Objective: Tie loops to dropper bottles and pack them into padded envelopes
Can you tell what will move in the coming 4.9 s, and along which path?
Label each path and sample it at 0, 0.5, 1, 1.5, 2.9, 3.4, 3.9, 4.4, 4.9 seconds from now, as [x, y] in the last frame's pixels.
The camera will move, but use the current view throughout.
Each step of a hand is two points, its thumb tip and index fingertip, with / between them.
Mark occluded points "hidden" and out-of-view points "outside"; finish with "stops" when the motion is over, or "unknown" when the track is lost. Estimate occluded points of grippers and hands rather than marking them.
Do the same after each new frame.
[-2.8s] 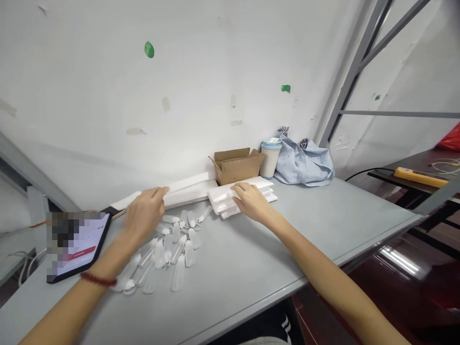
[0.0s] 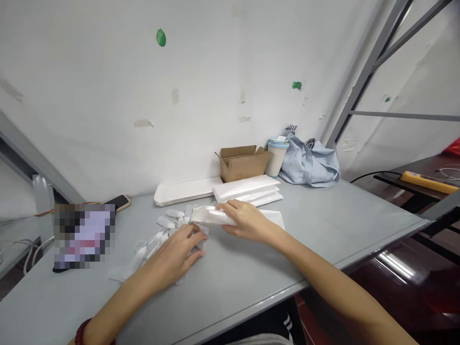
white padded envelope: [237, 218] [236, 222] [237, 224] [238, 218] [234, 224] [235, 229] [238, 210] [239, 213] [236, 220]
translucent dropper bottle with loop: [198, 240] [171, 208] [197, 220] hidden hidden hidden hidden hidden hidden
translucent dropper bottle with loop: hidden [177, 266] [177, 266] [187, 261] [191, 219] [195, 229] hidden hidden hidden
translucent dropper bottle with loop: hidden hidden hidden hidden hidden hidden [181, 241] [176, 223] [185, 211]
left hand: [200, 248]/[208, 241] [167, 204]/[164, 199] [194, 219]/[194, 225] [191, 259]/[199, 250] [191, 224]/[193, 224] [196, 238]/[198, 240] [190, 227]/[180, 234] [182, 221]/[176, 224] [181, 210]/[171, 193]
right hand: [226, 225]/[217, 210] [224, 229]/[216, 206] [221, 231]/[212, 211] [223, 223]/[217, 203] [218, 235]/[209, 218] [217, 243]/[206, 224] [224, 219]/[218, 199] [223, 220]/[218, 201] [221, 227]/[214, 209]

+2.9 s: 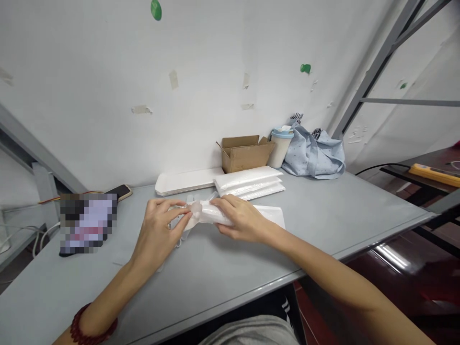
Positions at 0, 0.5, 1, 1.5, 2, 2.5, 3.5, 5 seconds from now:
white padded envelope: [236, 215] [237, 219] [240, 201] [241, 203] [238, 210] [238, 212] [241, 217] [231, 223]
translucent dropper bottle with loop: [193, 208] [197, 218] hidden hidden hidden hidden hidden hidden
translucent dropper bottle with loop: hidden hidden [183, 230] [178, 212] [187, 201] [197, 206] hidden hidden
left hand: [192, 213]/[195, 213] [198, 227]/[200, 229] [192, 217]/[182, 224] [184, 211]/[178, 214] [182, 199]/[172, 182] [194, 209]/[187, 205] [209, 229]/[214, 228] [190, 207]/[188, 205]
right hand: [220, 224]/[210, 208] [219, 232]/[207, 214] [226, 209]/[220, 190] [225, 210]/[220, 191] [223, 217]/[216, 199] [222, 220]/[213, 201] [220, 225]/[210, 206] [215, 229]/[204, 220]

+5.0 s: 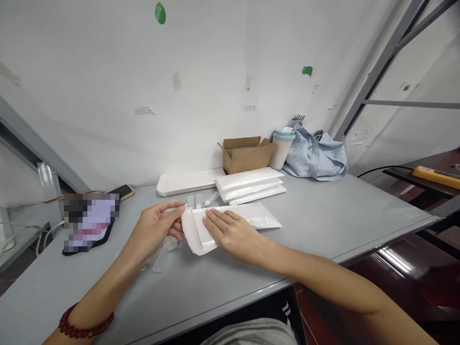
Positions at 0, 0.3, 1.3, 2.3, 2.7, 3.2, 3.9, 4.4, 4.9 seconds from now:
white padded envelope: [231, 224] [244, 222] [264, 211] [265, 211] [284, 204] stops
white padded envelope: [189, 180] [189, 180] [189, 180] [191, 176] [197, 184] [205, 211] [226, 216] [223, 213] [249, 187]
left hand: [191, 207]/[189, 205] [200, 224]/[209, 219] [239, 213]/[241, 230] [184, 177]/[188, 182] [184, 192]/[187, 192] [208, 244]/[221, 238] [198, 223]/[194, 223] [198, 216]/[183, 226] [191, 221]/[203, 214]
right hand: [216, 230]/[205, 221] [222, 222]/[215, 221] [241, 209]/[249, 207] [242, 217]/[250, 213] [229, 198]/[232, 174] [218, 241]/[212, 193] [222, 238]/[207, 202] [224, 223]/[211, 209] [241, 193]/[237, 181]

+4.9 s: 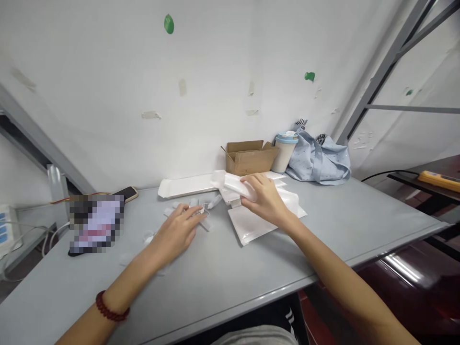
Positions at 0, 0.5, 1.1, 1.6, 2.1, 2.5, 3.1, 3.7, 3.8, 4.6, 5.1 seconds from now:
white padded envelope: [253, 191] [247, 201] [236, 208] [244, 197] [241, 202] [236, 213] [239, 205] [245, 198] [245, 198] [231, 208] [235, 206]
translucent dropper bottle with loop: [203, 221] [207, 211] [200, 210] hidden hidden hidden hidden hidden hidden hidden hidden
translucent dropper bottle with loop: hidden hidden hidden [193, 211] [184, 196] [198, 215] hidden hidden hidden hidden hidden
left hand: [194, 224]/[206, 217] [198, 218]/[205, 205] [195, 215]/[199, 210] [196, 219]/[201, 212] [185, 204]/[183, 200] [194, 218]/[195, 217] [191, 207]/[194, 209] [195, 211]/[191, 199] [188, 204]/[178, 193] [190, 204]/[183, 206] [196, 211]/[205, 212]
right hand: [244, 197]/[240, 184] [238, 211]/[230, 197] [233, 223]/[222, 209] [237, 206]/[231, 191] [235, 212]/[227, 199] [234, 223]/[222, 210] [234, 216]/[223, 201] [237, 208]/[230, 193] [237, 209]/[229, 194] [230, 220]/[219, 203] [233, 217]/[220, 200]

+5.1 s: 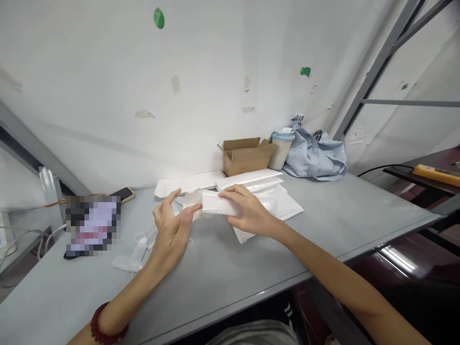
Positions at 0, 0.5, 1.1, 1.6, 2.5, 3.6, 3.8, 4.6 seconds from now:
white padded envelope: [231, 204] [230, 210] [233, 218] [222, 227] [246, 230] [241, 231] [237, 232] [231, 213]
left hand: [193, 210]/[203, 210] [192, 206]/[202, 214] [202, 235]/[214, 225] [214, 235]/[207, 244] [229, 283]/[240, 251] [220, 288]/[235, 259] [222, 253]/[222, 269] [204, 220]/[203, 224]
right hand: [230, 215]/[217, 198] [228, 222]/[213, 211] [246, 222]/[228, 213] [232, 232]/[207, 209] [251, 233]/[224, 210] [253, 238]/[225, 210] [248, 235]/[220, 213] [223, 226]/[208, 211]

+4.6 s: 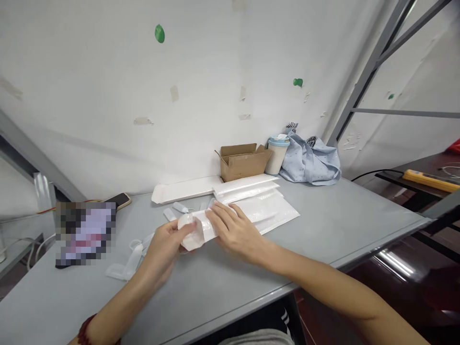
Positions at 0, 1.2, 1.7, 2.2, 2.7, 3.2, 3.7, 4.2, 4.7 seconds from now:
white padded envelope: [227, 219] [260, 213] stops
white padded envelope: [185, 189] [185, 189] [185, 189] [189, 187] [174, 189] [215, 197] [217, 228] [217, 205] [229, 224]
left hand: [201, 226]/[199, 230] [242, 217]/[239, 228] [198, 195]/[199, 197] [188, 193]/[185, 192] [155, 189]/[159, 191] [192, 222]/[196, 229] [224, 257]/[227, 255] [177, 206]/[178, 194] [205, 238]/[195, 245]
right hand: [220, 232]/[204, 217] [250, 201]/[249, 196] unknown

